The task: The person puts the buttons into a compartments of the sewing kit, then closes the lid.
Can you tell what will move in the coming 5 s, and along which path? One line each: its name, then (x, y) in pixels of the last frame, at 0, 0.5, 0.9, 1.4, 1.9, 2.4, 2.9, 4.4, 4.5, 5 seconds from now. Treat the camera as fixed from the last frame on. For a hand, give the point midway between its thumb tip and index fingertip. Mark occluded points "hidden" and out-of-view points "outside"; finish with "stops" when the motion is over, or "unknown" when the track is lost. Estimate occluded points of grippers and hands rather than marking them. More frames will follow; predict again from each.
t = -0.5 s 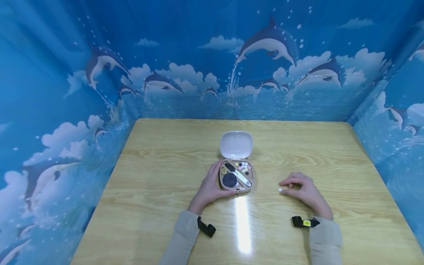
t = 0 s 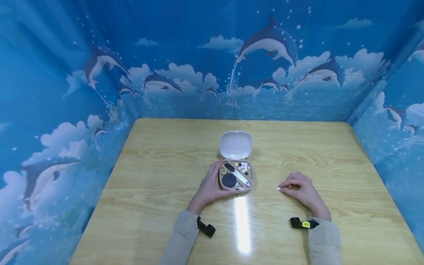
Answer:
small white button: (279, 189) (279, 188) (279, 187) (278, 185) (276, 182) (270, 176) (260, 171) (247, 170) stops
right hand: (280, 189) (280, 189) (280, 188) (280, 186) (277, 183) (272, 178) (261, 172) (248, 172) stops

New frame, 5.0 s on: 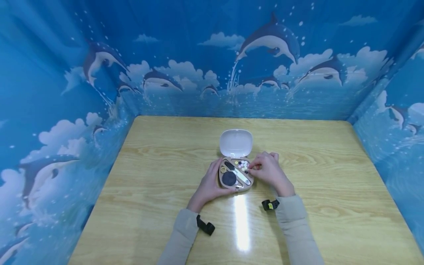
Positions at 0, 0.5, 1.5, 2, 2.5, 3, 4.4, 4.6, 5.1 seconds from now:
white hinged sewing kit lid: (237, 143) (237, 143) (236, 143) (237, 145) (237, 151) (237, 160) (236, 171) stops
right hand: (248, 171) (252, 152) (250, 136) (251, 139) (249, 149) (246, 158) (244, 174) stops

